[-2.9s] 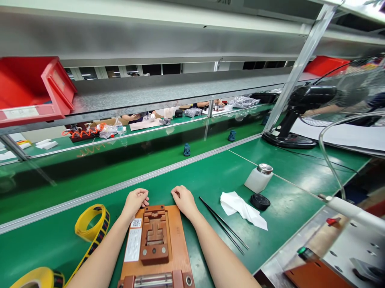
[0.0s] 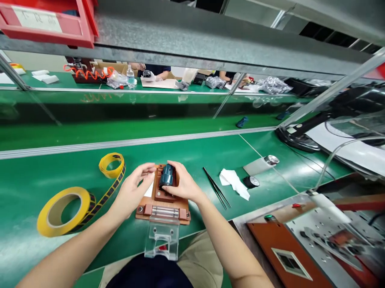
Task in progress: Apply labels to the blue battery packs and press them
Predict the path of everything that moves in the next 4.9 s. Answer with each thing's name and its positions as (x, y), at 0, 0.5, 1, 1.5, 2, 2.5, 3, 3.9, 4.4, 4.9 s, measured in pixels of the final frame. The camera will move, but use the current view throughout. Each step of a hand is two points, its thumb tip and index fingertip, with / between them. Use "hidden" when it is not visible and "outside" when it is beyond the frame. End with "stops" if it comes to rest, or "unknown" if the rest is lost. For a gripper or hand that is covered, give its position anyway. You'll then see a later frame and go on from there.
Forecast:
black tweezers: (217, 188) (217, 188) (217, 188) (214, 185) (220, 175) (157, 159) (140, 159) (191, 164) stops
yellow label roll: (67, 211) (67, 211) (67, 211) (67, 211) (79, 212) (70, 219) (69, 221) (65, 212) stops
clear hinged jig lid: (162, 238) (165, 239) (170, 222) (166, 195) stops
left hand: (153, 174)/(154, 166) (147, 252)/(152, 238) (144, 217)/(158, 210) (153, 179)/(154, 176) (122, 162)/(120, 158) (107, 179)/(104, 181) (107, 182)/(105, 182) (152, 210)/(155, 198) (160, 222)/(167, 206) (164, 220)/(168, 200)
right hand: (164, 187)/(167, 161) (177, 185)/(176, 169) (188, 177)/(183, 168) (215, 192)/(218, 187) (218, 183)/(217, 179) (145, 166)/(146, 161) (126, 167)/(130, 164) (181, 169)/(182, 169) stops

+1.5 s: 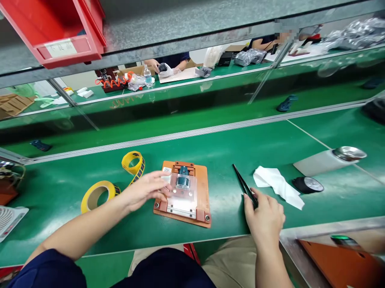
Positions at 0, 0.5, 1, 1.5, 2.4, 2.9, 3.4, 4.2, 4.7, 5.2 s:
black tweezers: (245, 186) (251, 175) (164, 157) (145, 158) (208, 161) (208, 161) (208, 159) (236, 162) (227, 184) (231, 186)
yellow label roll: (101, 198) (108, 202) (101, 206) (102, 207) (99, 200) stops
clear hinged jig lid: (182, 194) (183, 196) (183, 196) (183, 196) (183, 196) (183, 196) (183, 196) (183, 191) (179, 239) (181, 236)
left hand: (166, 177)/(169, 174) (140, 159)/(139, 156) (125, 175)/(124, 176) (125, 178)/(124, 178) (166, 207)/(169, 196) (176, 220)/(183, 206) (179, 219)/(184, 200) (186, 199)/(181, 169) (174, 257)/(182, 258) (180, 251)/(185, 252)
right hand: (246, 195)/(251, 190) (248, 185)/(247, 180) (154, 164)/(157, 159) (136, 165)/(142, 162) (197, 167)/(199, 167) (196, 168)/(197, 167) (195, 167)/(197, 167) (220, 163)/(221, 163) (223, 189)/(221, 179) (191, 187)/(183, 182)

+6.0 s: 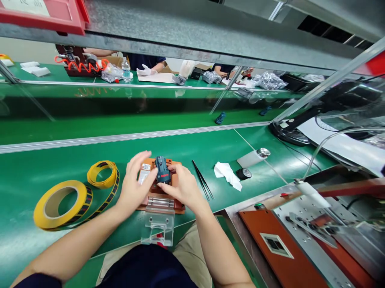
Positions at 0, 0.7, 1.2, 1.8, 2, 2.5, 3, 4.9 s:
blue battery pack: (162, 170) (180, 174) (166, 176) (189, 175) (200, 183) (302, 235) outside hidden
blue battery pack: hidden hidden hidden hidden hidden hidden outside (158, 148)
left hand: (155, 182)/(157, 168) (180, 162)/(180, 157) (172, 161)/(168, 169) (186, 170)/(183, 160) (208, 188)/(202, 173) (328, 252)/(291, 219) outside (156, 160)/(155, 148)
right hand: (160, 182)/(167, 171) (186, 169)/(181, 177) unknown

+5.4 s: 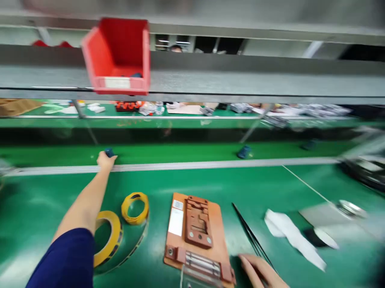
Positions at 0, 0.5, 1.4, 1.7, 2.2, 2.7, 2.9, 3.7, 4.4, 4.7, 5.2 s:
blue battery pack: (243, 152) (243, 152) (243, 152) (243, 152) (243, 152) (229, 153) (213, 159) (196, 213) (195, 218) stops
black tweezers: (251, 234) (247, 222) (255, 231) (259, 229) (261, 238) (261, 238) (261, 238) (261, 238) (261, 238) (254, 232) (254, 233)
yellow label roll: (105, 238) (105, 238) (107, 230) (106, 230) (106, 230) (106, 230) (106, 230) (106, 230) (106, 230) (106, 230) (112, 231)
clear hinged jig lid: (200, 281) (200, 281) (200, 281) (200, 281) (200, 281) (200, 281) (200, 281) (200, 281) outside (200, 240) (198, 243)

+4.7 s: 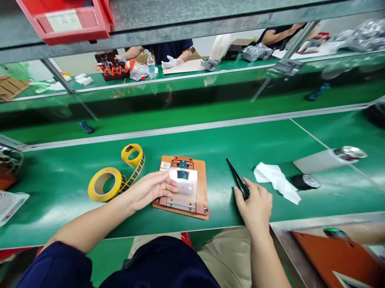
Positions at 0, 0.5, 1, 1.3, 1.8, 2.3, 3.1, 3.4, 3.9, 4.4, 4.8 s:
black tweezers: (238, 179) (239, 179) (254, 158) (185, 150) (163, 143) (179, 143) (208, 156) (209, 156) (208, 155) (206, 156) (236, 165)
clear hinged jig lid: (182, 186) (183, 189) (183, 189) (183, 189) (183, 189) (183, 189) (183, 189) (183, 189) (183, 189) (183, 189) (185, 197)
left hand: (170, 175)/(175, 178) (147, 146)/(144, 149) (140, 155)/(137, 148) (139, 162)/(137, 163) (139, 165)/(137, 165) (146, 156)/(143, 163) (179, 216)/(184, 199) (178, 213)/(184, 199) (181, 212)/(185, 193) (189, 214)/(189, 181) (182, 205)/(184, 192)
right hand: (237, 186)/(242, 178) (243, 189)/(241, 184) (238, 168)/(234, 164) (173, 154)/(174, 150) (153, 149)/(157, 147) (167, 150)/(170, 149) (196, 162)/(198, 162) (197, 163)/(197, 163) (196, 162)/(197, 162) (198, 159)/(199, 160) (226, 171)/(226, 168)

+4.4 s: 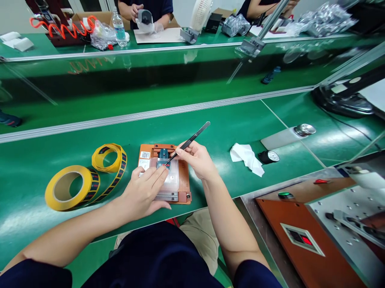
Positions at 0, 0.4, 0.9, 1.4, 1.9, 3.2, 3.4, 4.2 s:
blue battery pack: (163, 158) (163, 158) (163, 158) (163, 158) (162, 163) (167, 172) (167, 171) (207, 173)
black tweezers: (188, 143) (216, 149) (210, 163) stops
clear hinged jig lid: (165, 179) (167, 188) (166, 222) (167, 222) (165, 224) (160, 225) stops
left hand: (171, 204)/(171, 171) (164, 197)/(165, 186) (161, 229)/(169, 224) (163, 224)/(174, 215) (162, 220)/(174, 216) (174, 149)/(171, 160) (172, 150)/(170, 160) (216, 191)/(206, 166)
right hand: (179, 147)/(180, 147) (206, 155)/(206, 152) (185, 172)/(177, 164) (171, 173)/(161, 169) (161, 173)/(168, 163) (178, 173)/(167, 180) (174, 174)/(164, 173) (205, 189)/(219, 169)

